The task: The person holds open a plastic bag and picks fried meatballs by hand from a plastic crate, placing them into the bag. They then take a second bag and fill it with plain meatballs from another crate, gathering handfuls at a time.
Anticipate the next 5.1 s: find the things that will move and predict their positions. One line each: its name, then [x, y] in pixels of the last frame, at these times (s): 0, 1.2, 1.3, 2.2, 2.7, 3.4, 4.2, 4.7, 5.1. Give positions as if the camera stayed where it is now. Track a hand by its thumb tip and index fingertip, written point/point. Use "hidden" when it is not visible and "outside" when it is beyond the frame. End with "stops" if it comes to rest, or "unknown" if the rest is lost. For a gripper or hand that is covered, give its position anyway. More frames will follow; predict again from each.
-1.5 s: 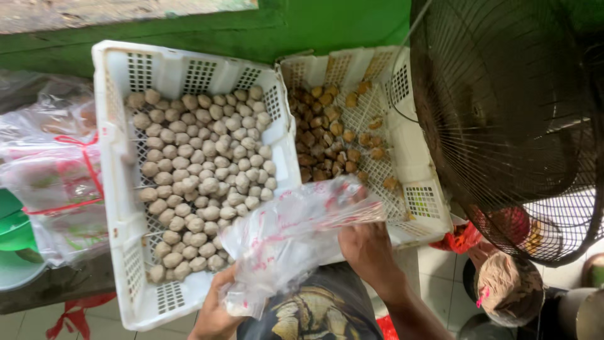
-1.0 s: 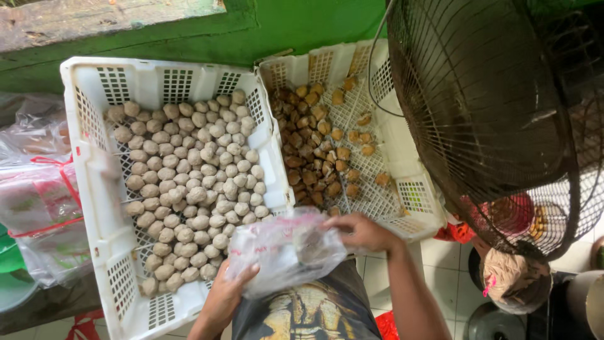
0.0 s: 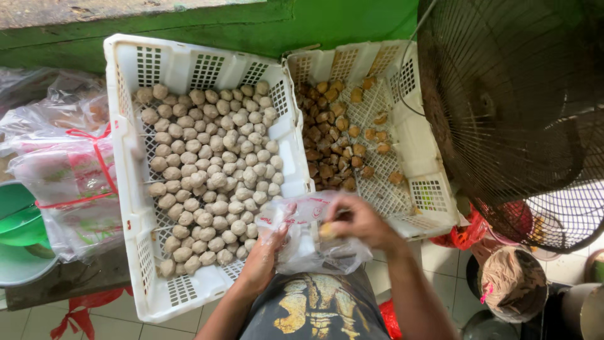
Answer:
clear plastic bag with red print: [310, 236] [295, 239] [289, 241] [275, 225] [273, 226] [282, 229] [280, 229] [273, 230] [274, 232]
handful of fried meatballs: [328, 229] [305, 236] [295, 235] [277, 216] [277, 214] [282, 219] hidden hidden hidden
handful of fried meatballs: hidden hidden hidden hidden hidden [350, 184] [283, 213] hidden hidden
left hand: [281, 229]/[293, 213] [258, 230]/[275, 215] [245, 229]/[262, 213] [235, 232]/[244, 230] [234, 231]/[244, 226] [252, 236]/[261, 224] [251, 234]/[261, 225] [236, 236]/[249, 224] [238, 242]/[250, 230]
right hand: [329, 229]/[331, 222] [313, 252]/[312, 216] [320, 235]/[329, 197] [369, 185]/[378, 159] [360, 178]/[366, 155] [348, 185]/[339, 171] [345, 194]/[358, 183] [344, 166]/[346, 154] [353, 194]/[349, 162]

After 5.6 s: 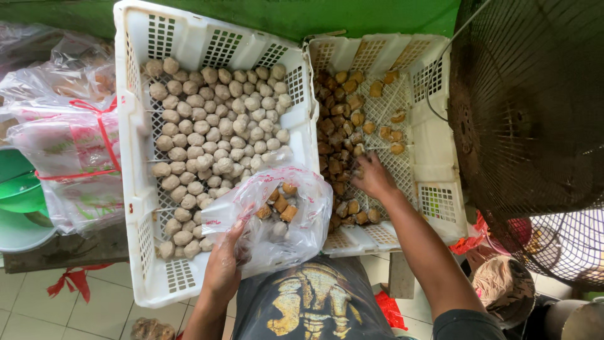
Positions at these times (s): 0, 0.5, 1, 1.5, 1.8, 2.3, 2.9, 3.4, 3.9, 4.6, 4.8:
handful of fried meatballs: hidden hidden [386, 127] [406, 140] [361, 185] [280, 202] hidden hidden hidden hidden hidden
fried meatball: hidden hidden [383, 177] [383, 177] [383, 177] [384, 176] [287, 217] hidden hidden hidden hidden
left hand: [237, 226]/[246, 212] [237, 230]/[247, 218] [232, 234]/[244, 226] [238, 225]/[247, 215] [251, 221]/[261, 214] [239, 228]/[252, 206] [244, 230]/[257, 208] [233, 244]/[244, 222] [234, 237]/[246, 218] [237, 238]/[248, 222] [235, 239]/[245, 223]
right hand: [353, 182]/[358, 155] [366, 139]/[398, 115] [374, 125]/[384, 117] [429, 128]/[413, 120] [383, 166]/[364, 162] [378, 179]/[386, 161] [298, 208]/[293, 188] [354, 126]/[362, 116] [355, 146]/[353, 129] [350, 159]/[360, 142] [347, 158]/[352, 140]

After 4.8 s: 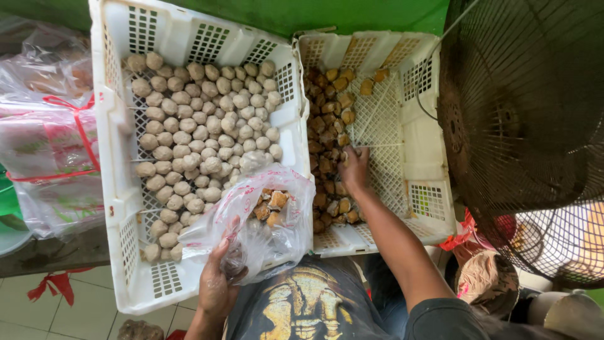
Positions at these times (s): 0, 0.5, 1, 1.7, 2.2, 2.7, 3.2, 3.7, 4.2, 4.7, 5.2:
handful of fried meatballs: [347, 155] [372, 164] [271, 209] hidden hidden hidden hidden hidden hidden hidden hidden
handful of fried meatballs: hidden hidden hidden [311, 202] [271, 204] hidden hidden hidden hidden hidden hidden
handful of fried meatballs: hidden hidden hidden hidden hidden [332, 179] [356, 174] [367, 171] [337, 212] [315, 195] [285, 234]
left hand: [223, 244]/[234, 227] [230, 242]/[244, 221] [232, 234]/[250, 210] [233, 248]/[248, 227] [217, 251]/[232, 231] [217, 247]/[232, 228] [218, 249]/[236, 228] [219, 249]/[234, 229] [232, 247]/[246, 225] [223, 243]/[234, 217] [245, 257]/[248, 221]
right hand: [338, 160]/[343, 143] [380, 156]/[370, 148] [292, 220]/[284, 200] [304, 216]/[302, 199] [320, 177]/[321, 155] [332, 192]/[327, 172] [353, 165]/[345, 160] [369, 156]/[355, 157] [362, 194]/[322, 203] [318, 190]/[304, 185] [295, 226]/[275, 214]

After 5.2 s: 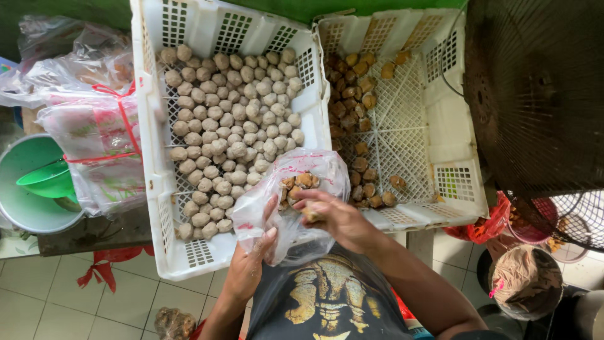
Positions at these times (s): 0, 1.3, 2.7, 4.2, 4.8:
clear plastic bag with red print: [289, 206] [282, 207] [272, 209] [278, 206] [273, 210]
handful of fried meatballs: hidden hidden hidden [387, 180] [291, 183]
left hand: [272, 233]/[274, 201] [255, 238]/[264, 214] [243, 240]/[253, 214] [254, 247]/[263, 225] [245, 241]/[252, 212]
right hand: [319, 205]/[300, 196] [383, 207]/[388, 179] [326, 209]/[306, 197] [385, 185]/[371, 172] [348, 172]/[342, 172]

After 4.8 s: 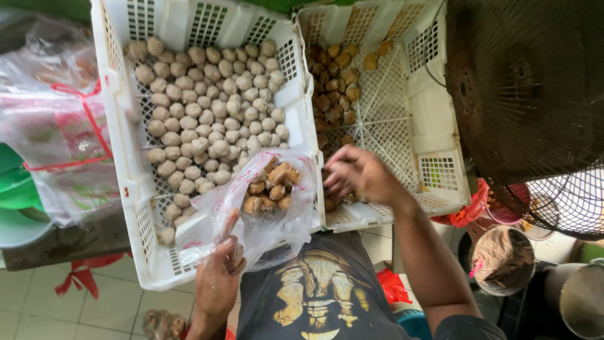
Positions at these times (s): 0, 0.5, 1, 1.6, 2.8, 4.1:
left hand: [231, 243]/[237, 213] [224, 273]/[227, 247] [224, 253]/[242, 231] [221, 244]/[239, 217] [234, 239]/[248, 212] [231, 227]/[240, 199]
right hand: [333, 167]/[328, 168] [352, 204]/[350, 187] [360, 202]/[350, 184] [295, 207]/[285, 183] [298, 221]/[285, 193] [318, 202]/[301, 172]

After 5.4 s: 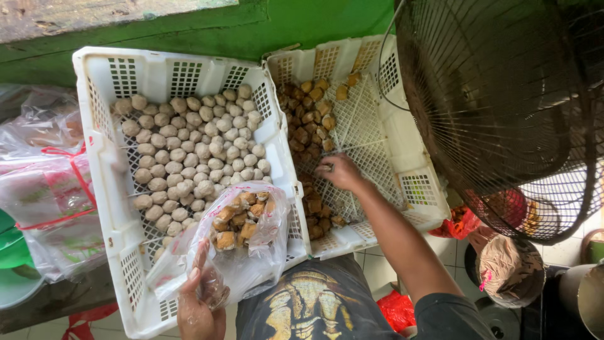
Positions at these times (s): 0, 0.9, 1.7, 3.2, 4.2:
left hand: [197, 274]/[205, 247] [182, 273]/[190, 243] [187, 281]/[200, 254] [217, 286]/[230, 260] [192, 288]/[204, 256]
right hand: [315, 171]/[319, 161] [248, 262]/[242, 217] [325, 205]/[315, 177] [313, 196]/[307, 185] [323, 218]/[325, 195]

